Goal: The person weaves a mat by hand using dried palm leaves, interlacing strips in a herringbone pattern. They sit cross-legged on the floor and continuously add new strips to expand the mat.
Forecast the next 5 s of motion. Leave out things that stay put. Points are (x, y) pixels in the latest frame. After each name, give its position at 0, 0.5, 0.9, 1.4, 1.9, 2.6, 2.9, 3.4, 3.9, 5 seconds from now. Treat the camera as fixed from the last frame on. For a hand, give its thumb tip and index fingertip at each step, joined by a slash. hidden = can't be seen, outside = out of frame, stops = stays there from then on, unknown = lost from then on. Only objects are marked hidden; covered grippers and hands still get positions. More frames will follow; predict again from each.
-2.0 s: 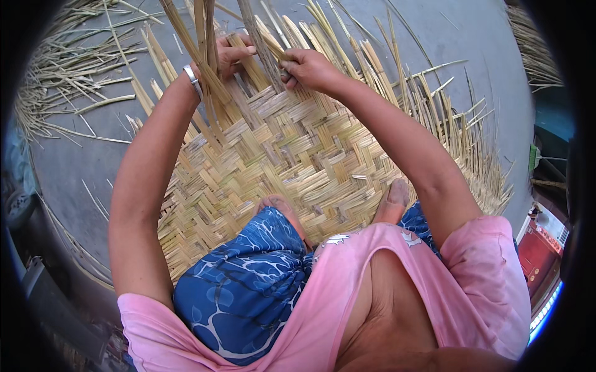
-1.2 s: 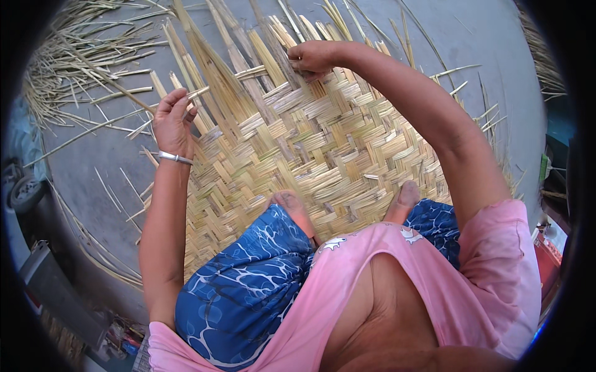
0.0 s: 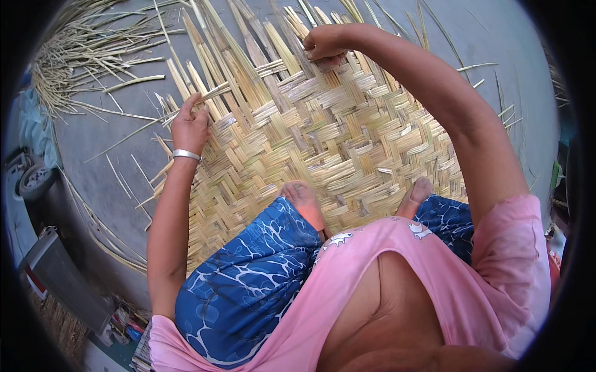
thin dried reed strip: (156, 121) (163, 120) (154, 151) (156, 148) (164, 143) (191, 127) (197, 123) (205, 119) (211, 109) (208, 114)
left hand: (204, 107)/(201, 96) (225, 87)/(221, 92) (216, 105)/(209, 111) (232, 102)/(225, 107) (234, 109)/(225, 99) (281, 104)/(277, 80) (281, 86)/(282, 73) (320, 66)/(316, 59) (321, 57)/(311, 59) (313, 72)/(312, 58)
right hand: (315, 57)/(318, 60) (312, 57)/(320, 58) (311, 57)/(320, 57) (317, 58)/(321, 56) (313, 64)/(325, 64) (315, 65)/(320, 63) (321, 61)/(325, 63) (328, 61)/(324, 56) (320, 27)/(326, 32) (331, 40)/(322, 37)

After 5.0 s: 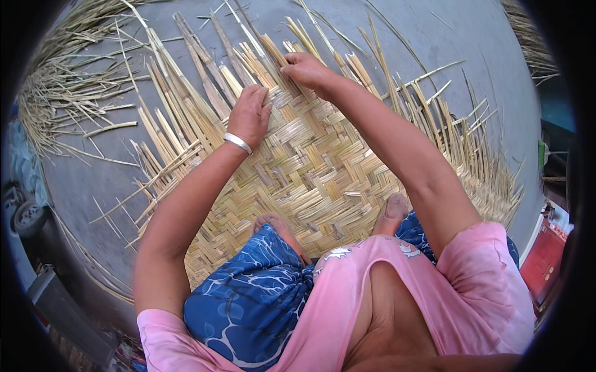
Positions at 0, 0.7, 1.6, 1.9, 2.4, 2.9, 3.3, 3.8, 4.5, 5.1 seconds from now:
thin dried reed strip: (177, 162) (146, 189) (129, 219) (123, 183) (131, 147) (164, 120) (151, 146) (126, 216) (132, 201) (124, 217)
left hand: (269, 107)/(267, 92) (189, 150)/(181, 142) (183, 163)/(180, 161) (150, 152)/(156, 150) (177, 146)/(182, 146) (183, 130)/(179, 135) (173, 144)/(177, 138) (173, 165)/(172, 159) (174, 155)/(169, 166) (177, 169)/(169, 173)
right hand: (284, 71)/(276, 68) (250, 130)/(237, 117) (200, 149)/(197, 149) (199, 148)/(198, 149) (193, 147)/(197, 142) (198, 141)/(203, 137) (201, 147)/(200, 145) (202, 143)/(196, 142) (253, 126)/(246, 103) (252, 132)/(247, 107)

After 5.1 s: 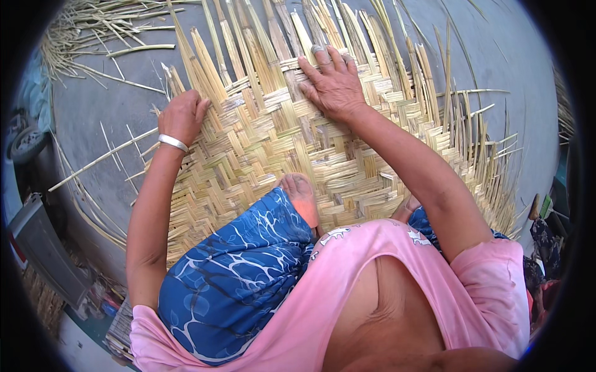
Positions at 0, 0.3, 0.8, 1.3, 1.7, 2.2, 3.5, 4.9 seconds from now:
thin dried reed strip: (130, 142) (163, 126) stops
left hand: (207, 103)/(195, 106) (257, 94)/(256, 63) (287, 95)/(281, 61) (284, 81)/(278, 61) (280, 62)/(274, 61) (275, 69)/(275, 69) (286, 104)/(293, 83) (267, 82)/(247, 89)
right hand: (303, 84)/(304, 58) (301, 84)/(301, 57) (298, 82)/(299, 55) (311, 82)/(308, 58) (327, 71)/(329, 51) (327, 70)/(330, 52) (331, 78)/(332, 59) (341, 102)/(339, 79)

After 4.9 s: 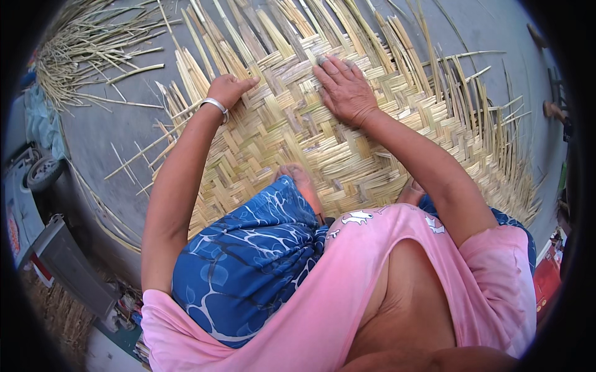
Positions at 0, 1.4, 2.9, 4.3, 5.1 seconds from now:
left hand: (256, 82)/(240, 92) (266, 80)/(251, 86) (240, 126)/(225, 103) (323, 222)/(333, 207) (317, 240)/(323, 225)
right hand: (325, 89)/(319, 68) (323, 93)/(318, 70) (295, 108)/(280, 78) (509, 89)/(518, 71) (407, 209)/(408, 189)

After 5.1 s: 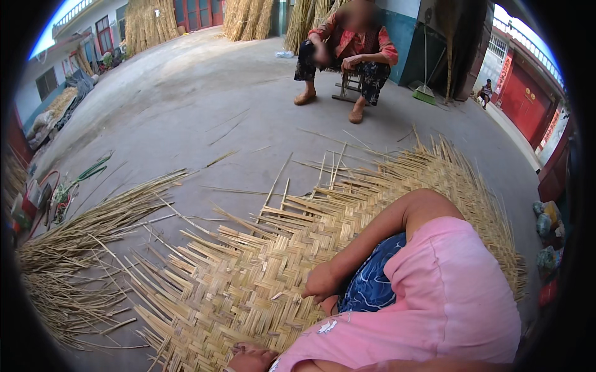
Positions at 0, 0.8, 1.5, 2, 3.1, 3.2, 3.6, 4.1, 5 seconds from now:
left hand: (273, 365)/(274, 357) (273, 364)/(273, 356) (272, 362)/(267, 351) (274, 361)/(269, 348) (273, 359)/(266, 347) (273, 359)/(266, 348) (266, 359)/(260, 345) (253, 358)/(246, 349) outside
right hand: (318, 304)/(310, 295) (321, 298)/(313, 294) (319, 291)/(316, 285) (322, 291)/(317, 283) (324, 291)/(322, 284) (326, 292)/(320, 286) (325, 291)/(320, 286) (321, 298)/(313, 296) (278, 292)/(276, 291)

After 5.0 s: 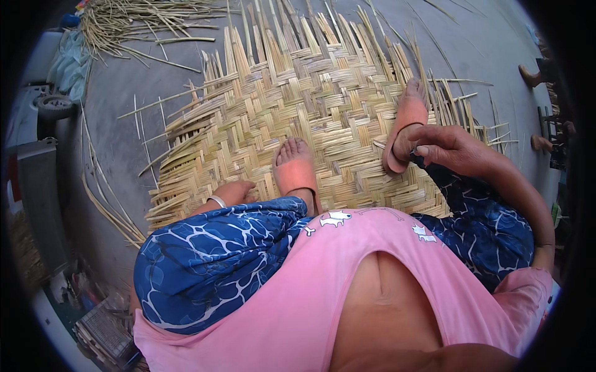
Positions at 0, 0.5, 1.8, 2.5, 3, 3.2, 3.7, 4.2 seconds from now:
long wide dried reed strip: hidden (189, 299) (189, 299) (189, 299) (185, 301) (170, 309) (118, 60) (337, 87)
left hand: (254, 201)/(252, 186) (239, 267)/(219, 268) (228, 291)/(226, 294) (223, 285)/(223, 287) (221, 285)/(223, 287) (172, 285)/(178, 283) (101, 70)/(110, 38) (357, 107)/(347, 97)
right hand: (423, 152)/(414, 147) (423, 158)/(415, 146) (407, 128)/(400, 117) (413, 123)/(404, 113) (413, 121)/(406, 113) (416, 129)/(408, 119) (391, 104)/(375, 96) (425, 33)/(409, 33)

